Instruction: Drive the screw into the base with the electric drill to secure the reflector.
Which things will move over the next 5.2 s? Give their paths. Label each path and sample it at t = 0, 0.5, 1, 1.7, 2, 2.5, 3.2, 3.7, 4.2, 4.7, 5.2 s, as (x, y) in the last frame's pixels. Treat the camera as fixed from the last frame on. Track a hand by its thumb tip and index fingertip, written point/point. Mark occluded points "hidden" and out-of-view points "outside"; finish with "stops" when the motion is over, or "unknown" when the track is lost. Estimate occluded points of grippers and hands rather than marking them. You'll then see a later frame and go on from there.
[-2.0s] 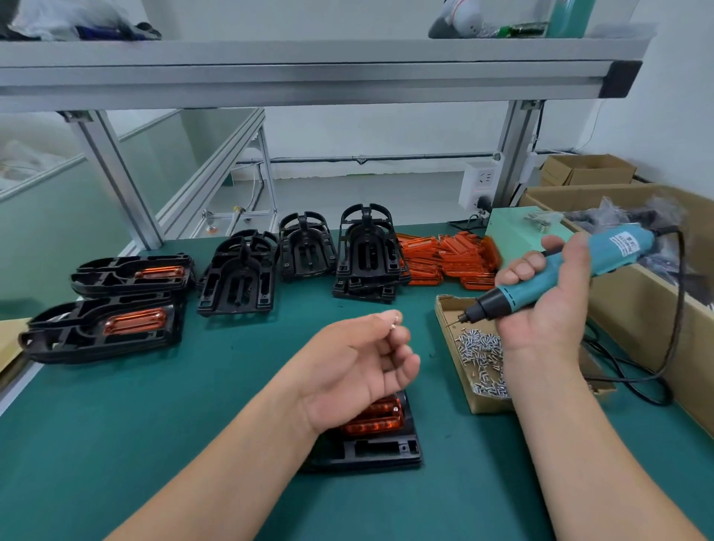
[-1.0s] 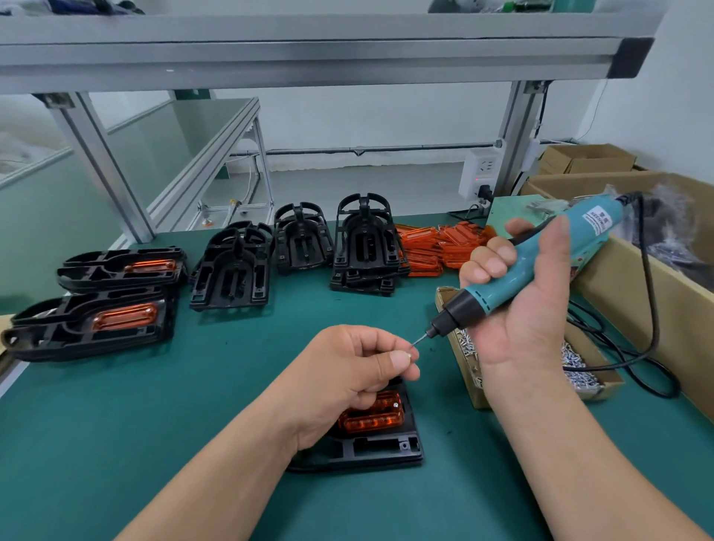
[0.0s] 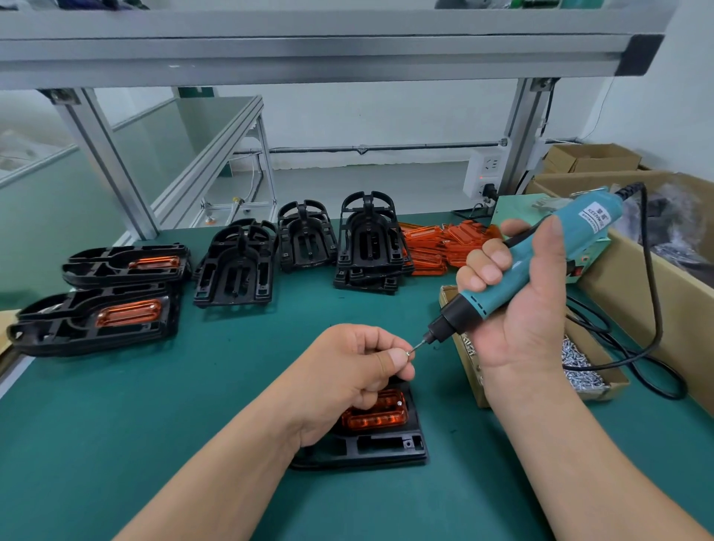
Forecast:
teal electric screwdriver: (527, 264) (527, 261) (527, 263) (525, 260) (514, 266) (489, 276) (423, 282) (380, 280) (357, 283) (358, 284) (361, 291)
black base with fitted orange reflector: (359, 431) (359, 431) (359, 431) (359, 431) (359, 431) (359, 431) (344, 424) stops
small silver screw: (411, 351) (404, 347) (403, 343) (402, 344) (403, 353) (382, 369) (338, 412) hidden hidden hidden hidden
left hand: (397, 359)/(405, 363) (390, 353)/(397, 352) (390, 349)/(398, 350) (390, 347)/(399, 349) (392, 356)/(404, 355) (364, 333)/(354, 355) (346, 378)/(335, 375) (341, 382)/(324, 383) (330, 378)/(316, 375) (331, 377)/(323, 372) (328, 370)/(319, 373)
right hand: (542, 223)/(505, 232) (551, 225)/(503, 230) (551, 224)/(505, 232) (545, 224)/(499, 229) (535, 228)/(491, 237) (511, 235)/(466, 249) (406, 264)/(380, 271) (341, 294)/(326, 287) (298, 301)/(311, 313) (309, 304)/(307, 300) (316, 302)/(300, 294)

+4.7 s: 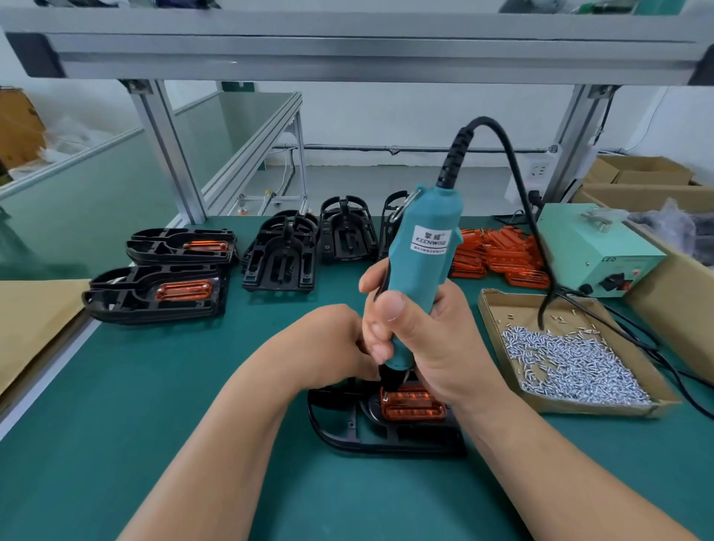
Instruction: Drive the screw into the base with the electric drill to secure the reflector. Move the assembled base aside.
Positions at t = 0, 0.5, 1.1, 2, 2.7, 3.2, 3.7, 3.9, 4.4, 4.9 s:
teal electric screwdriver: (419, 277) (423, 284) (420, 287) (538, 277) (531, 279) (525, 277) (532, 275) stops
black base with fitted orange reflector: (387, 413) (388, 413) (399, 417) (289, 384) (249, 361) (156, 292) (171, 289) (172, 289) (151, 286) (151, 286)
left hand: (372, 367)/(365, 362) (370, 360)/(362, 362) (375, 354)/(373, 359) (300, 326)/(317, 306) (248, 317)/(261, 300) (148, 256)/(164, 244) (157, 256)/(170, 236) (165, 256)/(177, 240) (267, 247)/(226, 269) (257, 260)/(240, 266)
right hand: (376, 291)/(366, 289) (384, 290)/(360, 283) (379, 299)/(363, 290) (555, 235)/(514, 244) (542, 237)/(508, 247) (536, 236)/(500, 248) (543, 236)/(507, 246) (548, 235)/(513, 245) (545, 235)/(508, 245) (551, 233)/(510, 244)

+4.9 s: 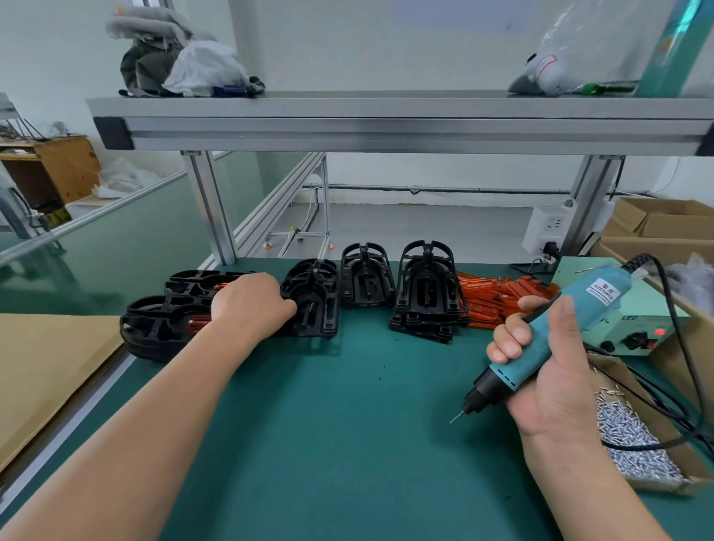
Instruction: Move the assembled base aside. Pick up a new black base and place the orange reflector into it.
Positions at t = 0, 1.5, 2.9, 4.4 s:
teal electric screwdriver: (548, 337) (553, 336) (600, 337) (591, 334)
black plastic base: (311, 298) (380, 418) (410, 453) (410, 453)
left hand: (281, 304)/(265, 310) (333, 354)/(316, 375) (472, 283)/(475, 291) (398, 410)/(388, 400)
right hand: (561, 296)/(522, 304) (565, 294)/(527, 303) (632, 297)/(590, 299) (615, 294)/(573, 301)

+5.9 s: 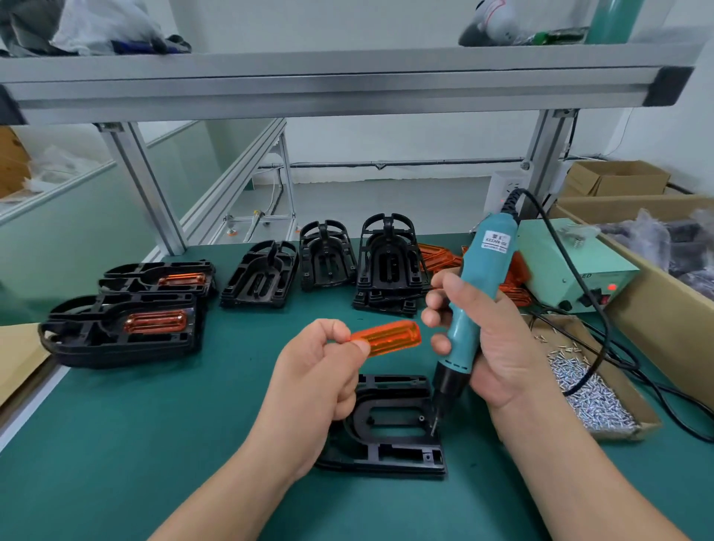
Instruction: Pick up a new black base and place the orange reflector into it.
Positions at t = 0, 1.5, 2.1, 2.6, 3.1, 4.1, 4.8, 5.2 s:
teal electric screwdriver: (474, 307) (433, 334) (471, 311) (485, 305) (496, 302) stops
black plastic base: (377, 426) (377, 426) (377, 426) (377, 426) (377, 426) (381, 448) (361, 446) (371, 470)
orange reflector: (385, 338) (388, 373) (395, 415) (405, 424) (406, 426) (407, 429) (393, 434) (400, 456)
left hand: (360, 349)/(344, 351) (387, 393)/(392, 345) (402, 428)/(393, 387) (403, 423)/(408, 382) (385, 410)/(404, 398) (383, 406)/(383, 401) (379, 392)/(361, 372) (395, 424)/(372, 379)
right hand: (443, 283)/(435, 284) (396, 356)/(400, 350) (430, 290)/(440, 302) (454, 274)/(453, 288) (470, 266)/(465, 282) (474, 264)/(468, 281) (476, 263)/(470, 282) (486, 259)/(466, 278)

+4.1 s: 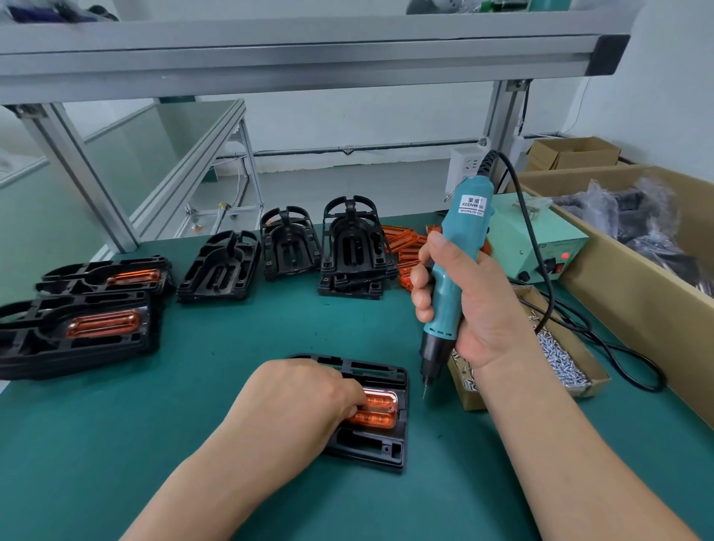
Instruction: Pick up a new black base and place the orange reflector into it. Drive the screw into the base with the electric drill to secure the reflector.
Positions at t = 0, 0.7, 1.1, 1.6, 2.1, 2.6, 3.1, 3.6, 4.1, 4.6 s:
teal electric screwdriver: (455, 273) (456, 276) (453, 274) (430, 299) (376, 363) (383, 358) (443, 285) (455, 289) (456, 291) (465, 285)
black plastic base: (349, 429) (328, 431) (336, 454) (317, 452) (285, 434) (285, 434) (304, 467) stops
orange reflector: (374, 408) (360, 415) (366, 435) (348, 426) (316, 405) (321, 408) (348, 442) stops
left hand: (350, 388)/(350, 383) (344, 375)/(326, 357) (359, 405)/(338, 363) (341, 411)/(304, 385) (316, 383)/(284, 374) (320, 386)/(286, 374) (259, 319)/(283, 322) (288, 339)/(304, 326) (310, 351)/(331, 334) (331, 357)/(340, 373)
right hand: (428, 239)/(425, 257) (431, 238)/(427, 258) (439, 233)/(422, 254) (396, 270)/(385, 287) (332, 386)/(341, 367) (348, 382)/(352, 369) (420, 247)/(412, 267) (448, 242)/(434, 264) (459, 243)/(434, 263) (471, 239)/(447, 257)

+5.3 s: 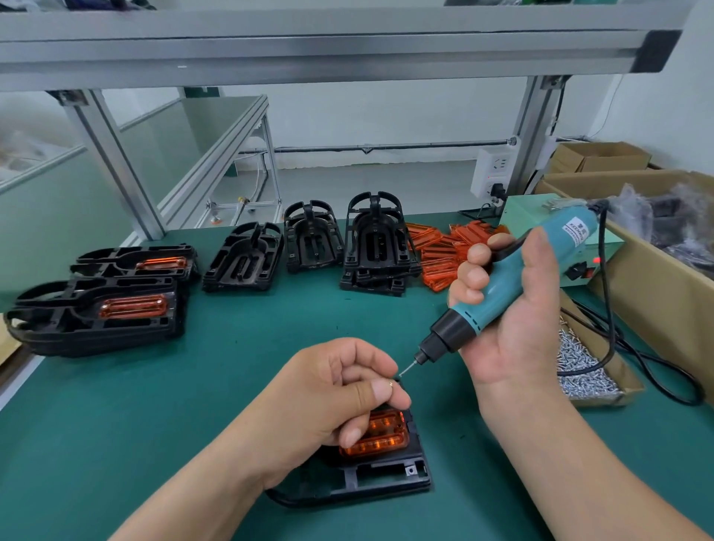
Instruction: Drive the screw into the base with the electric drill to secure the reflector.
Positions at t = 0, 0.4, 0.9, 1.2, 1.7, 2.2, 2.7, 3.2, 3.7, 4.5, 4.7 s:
teal electric screwdriver: (508, 281) (501, 284) (499, 285) (500, 285) (500, 280) (497, 282) (493, 277) (487, 285) (468, 287) (400, 294) (388, 296)
small silver screw: (394, 382) (394, 386) (393, 385) (392, 387) (394, 386) (391, 379) (388, 376) (389, 399) (400, 422) (393, 429) (393, 430)
left hand: (386, 384)/(391, 373) (386, 388)/(397, 378) (388, 389)/(396, 378) (384, 387)/(395, 380) (381, 389)/(393, 383) (386, 384)/(390, 370) (380, 381)/(386, 361) (371, 359)/(370, 345) (382, 410)/(361, 358) (375, 403)/(344, 382) (377, 405)/(363, 386)
right hand: (525, 232)/(492, 249) (511, 236)/(482, 251) (507, 235)/(478, 251) (509, 236)/(482, 251) (506, 232)/(477, 249) (519, 234)/(478, 250) (499, 234)/(467, 247) (485, 239)/(459, 258) (441, 255)/(430, 276) (353, 304)/(355, 319) (336, 312)/(362, 334)

